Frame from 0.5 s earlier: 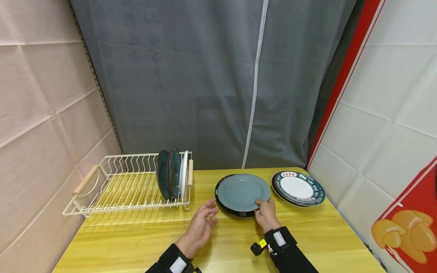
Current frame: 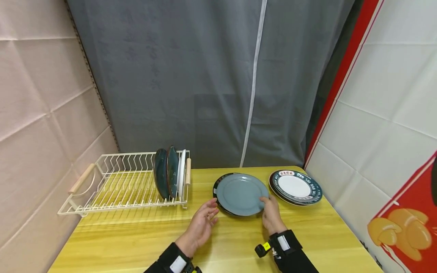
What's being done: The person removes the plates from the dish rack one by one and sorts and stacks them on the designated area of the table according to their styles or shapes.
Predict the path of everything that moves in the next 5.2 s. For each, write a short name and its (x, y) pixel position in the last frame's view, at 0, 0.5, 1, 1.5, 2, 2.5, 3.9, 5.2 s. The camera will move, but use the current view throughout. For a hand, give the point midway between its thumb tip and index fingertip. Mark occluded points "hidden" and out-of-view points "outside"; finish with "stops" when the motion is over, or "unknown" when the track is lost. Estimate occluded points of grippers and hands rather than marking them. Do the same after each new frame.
plain grey-blue plate: (242, 194) (218, 194) stops
dark blue plate with white blossoms: (160, 174) (160, 174) (160, 174) (160, 174) (162, 171) (158, 170) (184, 170) (234, 190)
left hand: (217, 206) (208, 196) (178, 181) (156, 172) (156, 172) (146, 174) (168, 181) (210, 203)
right hand: (269, 197) (256, 190) (236, 190) (227, 193) (223, 196) (225, 197) (229, 193) (253, 198)

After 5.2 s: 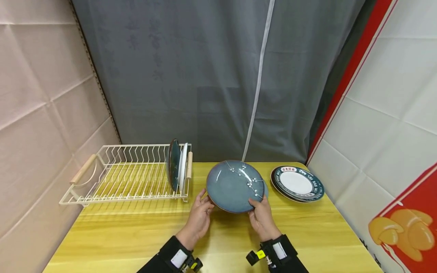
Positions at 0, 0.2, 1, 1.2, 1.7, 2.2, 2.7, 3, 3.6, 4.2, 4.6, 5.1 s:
dark blue plate with white blossoms: (236, 186) (240, 186) (244, 187) (245, 187) stops
brown-rimmed blue plate with white blossoms: (174, 165) (174, 165) (174, 165) (174, 165) (174, 165) (174, 165) (174, 165) (174, 165) (174, 162) (164, 163) (148, 157) (156, 155)
left hand: (211, 198) (210, 199) (211, 202) (211, 203) (210, 201) (199, 188) (170, 168) (167, 163) (169, 160) (151, 160) (129, 160) (136, 165)
right hand: (255, 194) (259, 195) (261, 194) (263, 193) (271, 194) (258, 188) (237, 191) (223, 197) (209, 206) unknown

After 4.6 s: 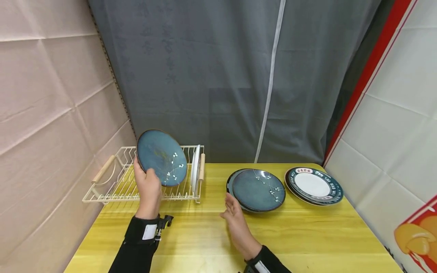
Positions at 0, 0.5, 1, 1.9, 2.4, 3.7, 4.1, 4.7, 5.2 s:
brown-rimmed blue plate with white blossoms: (162, 158) (169, 156) (214, 172) (255, 184) (262, 186) (261, 189) stops
left hand: (144, 160) (151, 165) (191, 179) (219, 195) (218, 200) (224, 210) (224, 208) (209, 181) (193, 164)
right hand: (225, 204) (235, 191) (250, 182) (280, 193) (286, 195) (289, 194) (288, 191) (269, 192) (245, 196)

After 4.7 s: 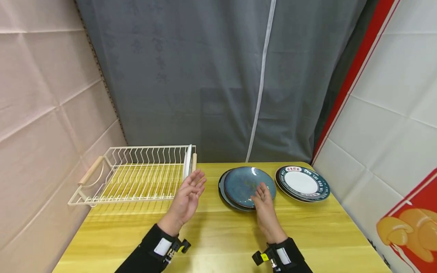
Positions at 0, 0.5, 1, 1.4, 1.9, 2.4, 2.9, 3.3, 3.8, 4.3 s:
white plate with watermelon pattern: (188, 162) (188, 162) (188, 161) (188, 160) (187, 160) (180, 150) (184, 155) (202, 169) (215, 185) (223, 192)
left hand: (200, 181) (185, 164) (187, 162) (188, 164) (185, 164) (172, 152) (173, 155) (184, 168) (197, 185) (204, 193)
right hand: (260, 190) (236, 194) (226, 203) (225, 205) unknown

